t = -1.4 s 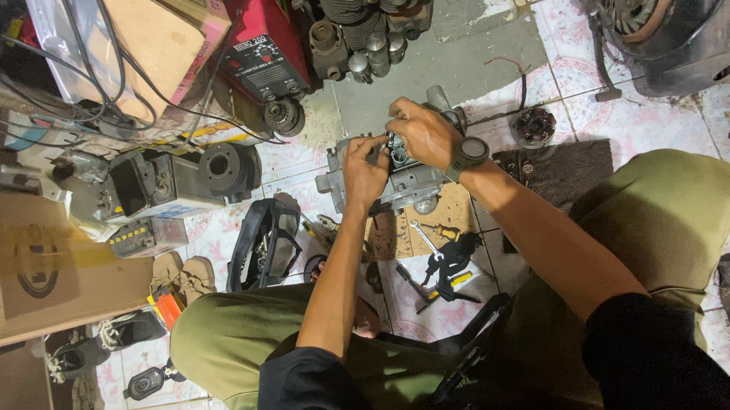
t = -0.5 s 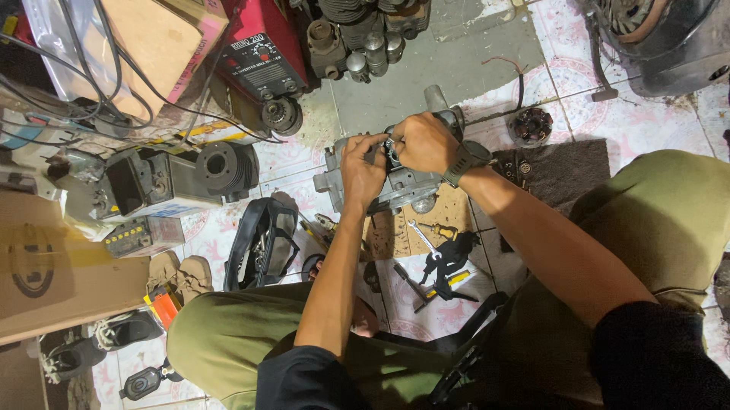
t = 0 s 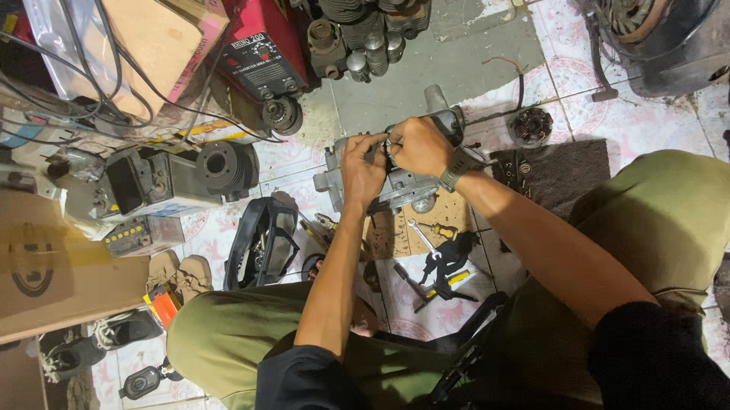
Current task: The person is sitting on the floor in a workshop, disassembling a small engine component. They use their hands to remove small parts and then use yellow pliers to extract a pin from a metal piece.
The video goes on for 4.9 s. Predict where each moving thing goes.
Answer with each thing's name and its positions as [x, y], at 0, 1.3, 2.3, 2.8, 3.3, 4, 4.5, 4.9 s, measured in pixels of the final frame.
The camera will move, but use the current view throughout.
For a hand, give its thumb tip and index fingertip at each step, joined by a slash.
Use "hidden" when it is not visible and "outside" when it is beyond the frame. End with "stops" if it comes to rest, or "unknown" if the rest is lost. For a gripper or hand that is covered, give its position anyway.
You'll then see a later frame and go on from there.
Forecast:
right hand: [393, 147]/[390, 146] [392, 146]/[388, 143] [403, 144]/[399, 146] [401, 146]/[396, 149] [405, 141]/[401, 135] [406, 139]/[408, 143] [400, 144]/[399, 147] [399, 143]/[398, 140]

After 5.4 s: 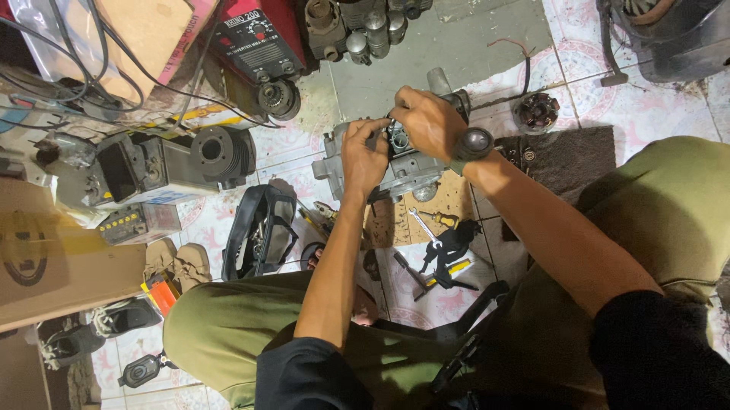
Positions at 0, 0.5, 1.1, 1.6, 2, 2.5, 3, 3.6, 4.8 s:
right hand: [405, 120]/[402, 124] [401, 114]/[398, 119] [400, 128]/[404, 132] [400, 126]/[403, 128] [399, 122]/[396, 125] [405, 120]/[396, 125] [402, 122]/[402, 123] [399, 126]/[402, 128] [411, 111]/[403, 108]

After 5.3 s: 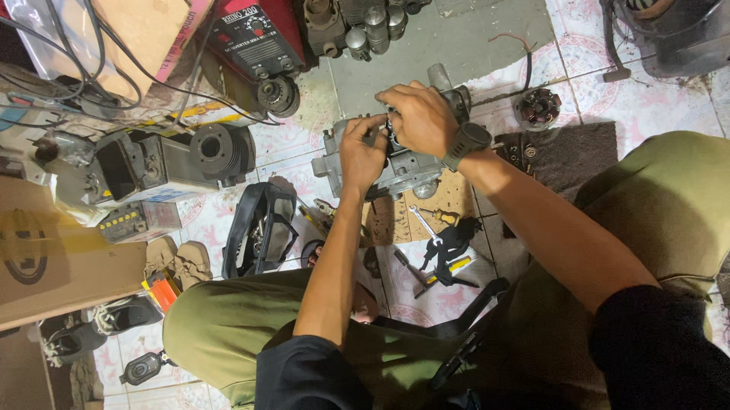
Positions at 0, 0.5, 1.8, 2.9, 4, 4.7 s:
small thin metal wrench: [390, 117] [377, 127] [391, 110] [375, 131] [394, 117] [372, 135]
left hand: [385, 133]/[386, 118] [351, 130]/[361, 118] [360, 127]/[368, 119] [359, 128]/[371, 115] [383, 132]/[387, 120] [349, 126]/[355, 116]
right hand: [395, 115]/[381, 103] [378, 135]/[374, 128] [405, 106]/[389, 86] [380, 142]/[385, 137] [400, 108]/[401, 102] [377, 130]/[380, 128]

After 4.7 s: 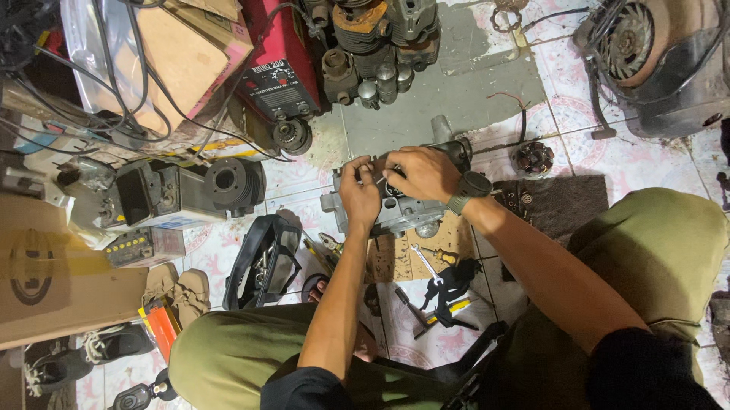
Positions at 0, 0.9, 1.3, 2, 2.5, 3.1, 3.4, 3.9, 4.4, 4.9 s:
small thin metal wrench: [383, 178] [407, 155] [390, 161] [395, 172] [406, 158] [395, 163] [386, 167] [388, 173] [389, 169] [402, 155]
left hand: [361, 169]/[367, 159] [394, 173]/[397, 164] [368, 169]/[375, 160] [382, 169]/[388, 158] [394, 173]/[397, 161] [389, 170]/[394, 159] [387, 173]/[390, 166] [389, 177]/[394, 166] stops
right hand: [388, 174]/[391, 172] [413, 156]/[413, 144] [398, 165]/[382, 149] [399, 179]/[398, 175] [413, 164]/[416, 157] [398, 167]/[390, 157] [397, 169]/[390, 167] [392, 173]/[391, 172] [388, 173]/[391, 167] [409, 143]/[409, 122]

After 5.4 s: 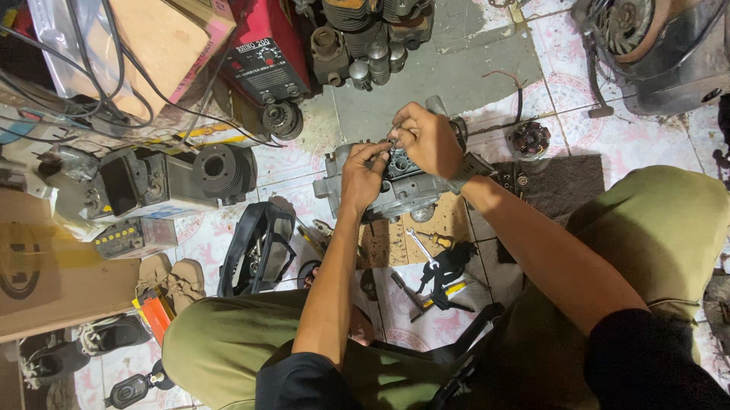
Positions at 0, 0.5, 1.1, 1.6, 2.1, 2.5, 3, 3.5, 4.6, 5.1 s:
right hand: [398, 129]/[394, 122] [394, 141]/[389, 137] [391, 142]/[388, 138] [390, 143]/[392, 137] [393, 142]/[391, 138] [389, 147]/[389, 134] [393, 143]/[389, 141] [393, 141]/[385, 139] [398, 141]/[392, 134] [398, 140]/[394, 135]

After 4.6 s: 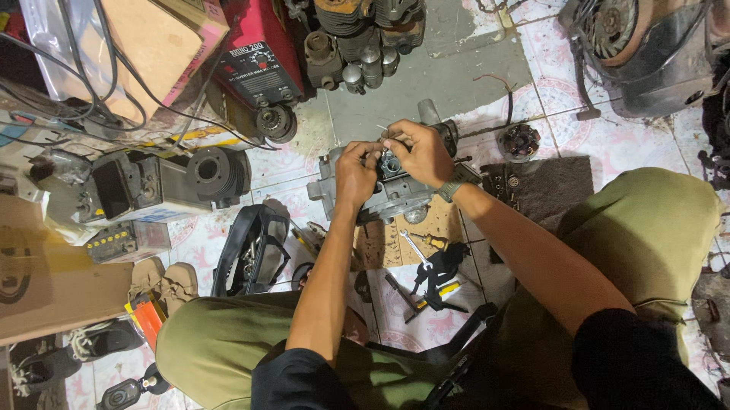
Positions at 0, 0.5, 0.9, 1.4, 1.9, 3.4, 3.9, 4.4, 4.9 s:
small thin metal wrench: [384, 130] [384, 129] [384, 133] [387, 137] [387, 140] [518, 140] [555, 171] hidden hidden
small metal piece with pin: [379, 149] [379, 147] [381, 146] [377, 147] [376, 149] [508, 145] [541, 173] [516, 157] [488, 173]
left hand: [378, 155]/[382, 148] [378, 163]/[380, 153] [381, 158]/[374, 156] [382, 158]/[375, 153] [382, 158]/[377, 152] [509, 152]/[509, 141] [538, 171]/[537, 165] [506, 170]/[518, 162] [490, 196]/[497, 192]
right hand: [390, 142]/[383, 135] [390, 142]/[385, 136] [391, 141]/[385, 137] [389, 144]/[384, 138] [384, 146]/[384, 139] [524, 149]/[523, 148] [550, 175]/[550, 182] [522, 196]/[520, 202] [504, 210]/[509, 216]

